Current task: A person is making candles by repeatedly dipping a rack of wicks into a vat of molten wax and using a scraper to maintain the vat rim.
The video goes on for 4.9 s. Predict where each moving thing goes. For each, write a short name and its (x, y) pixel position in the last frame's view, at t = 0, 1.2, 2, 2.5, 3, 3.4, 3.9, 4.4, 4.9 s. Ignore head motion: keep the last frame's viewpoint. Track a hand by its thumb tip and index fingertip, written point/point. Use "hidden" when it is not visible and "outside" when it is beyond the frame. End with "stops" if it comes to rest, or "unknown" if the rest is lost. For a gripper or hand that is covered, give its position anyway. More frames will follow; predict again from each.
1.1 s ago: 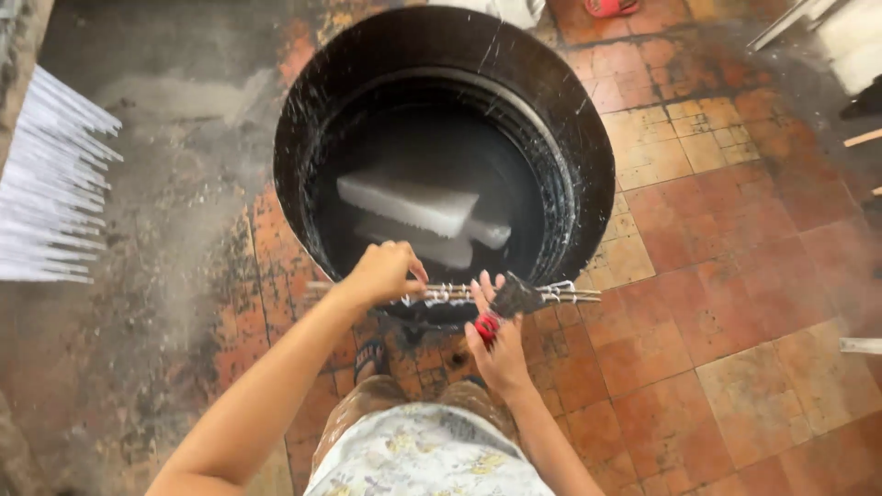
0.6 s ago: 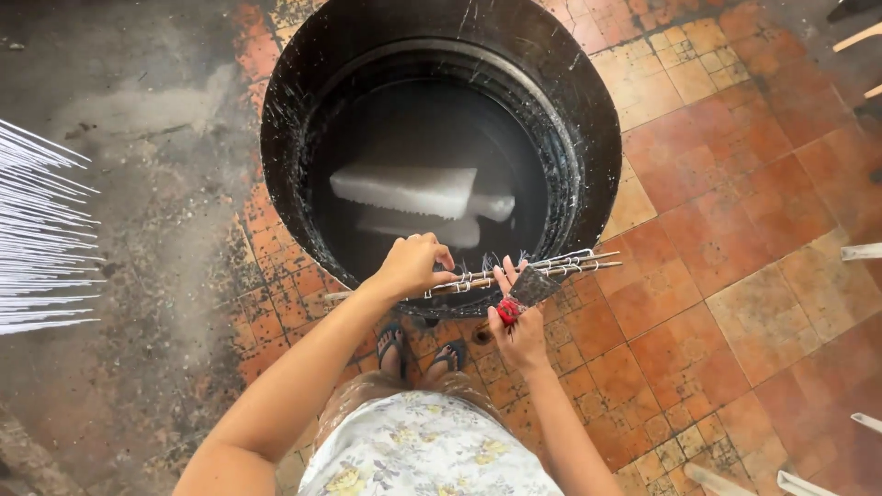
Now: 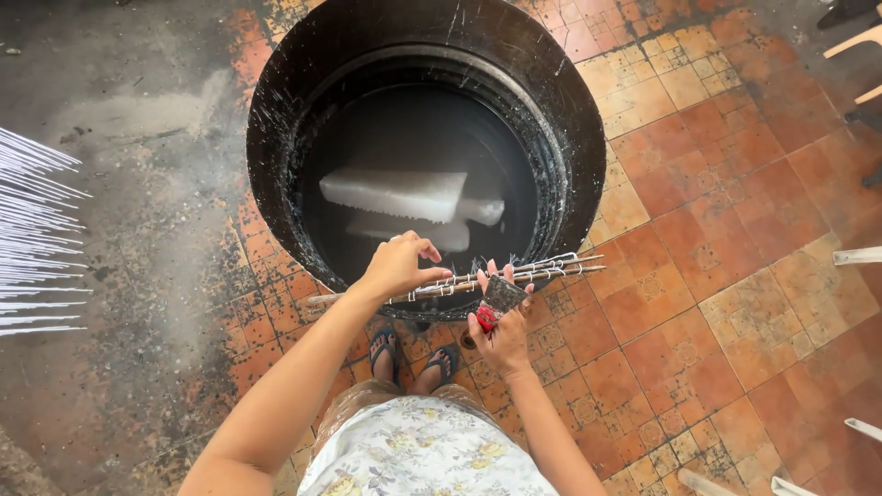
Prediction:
wooden stick with white wicks: (452, 281) (457, 280) outside outside outside outside outside (422, 134) (427, 133)
red-handled metal scraper: (496, 304) (490, 307) (491, 309) (489, 287) (372, 194) (469, 253) (468, 222) (474, 196) (484, 224)
left hand: (446, 276)/(435, 262) (444, 288)/(441, 284) outside outside outside outside outside (417, 138)/(409, 133) (423, 136)/(416, 131)
right hand: (467, 313)/(479, 271) (470, 316)/(479, 284) (475, 312)/(475, 276) (470, 286)/(472, 257) (388, 209)/(402, 212) (479, 255)/(489, 256) (470, 233)/(485, 227) (457, 211)/(467, 211) (465, 240)/(475, 244)

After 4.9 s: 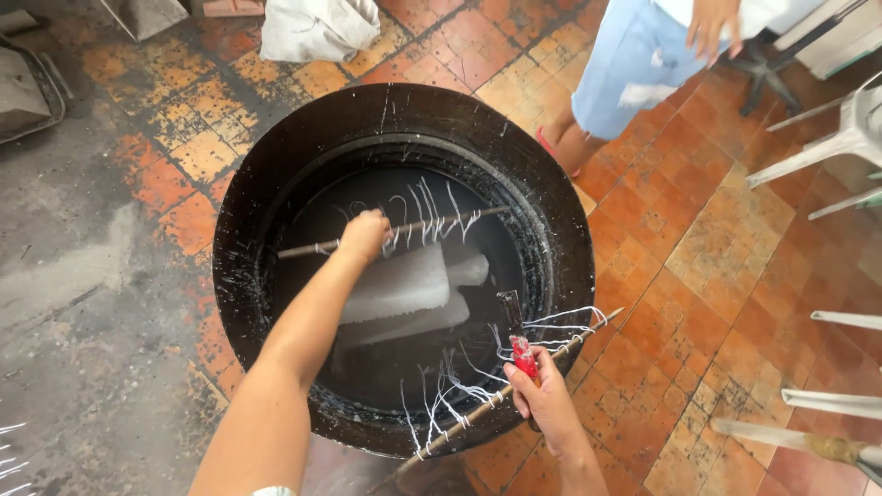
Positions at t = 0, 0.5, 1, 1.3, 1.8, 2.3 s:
wooden stick with white wicks: (394, 230) (396, 124) (394, 192) (395, 182) (399, 212) (395, 138)
red-handled metal scraper: (518, 340) (511, 374) (477, 335) stops
left hand: (392, 235)/(382, 232) (396, 130)/(386, 126) (388, 196)/(379, 195) (391, 187)/(383, 183) (397, 216)/(389, 210) (396, 144)/(389, 139)
right hand: (507, 366)/(516, 364) (497, 403)/(504, 398) (459, 359)/(465, 353) (458, 355)/(464, 351) (455, 355)/(460, 351) (461, 356)/(467, 356)

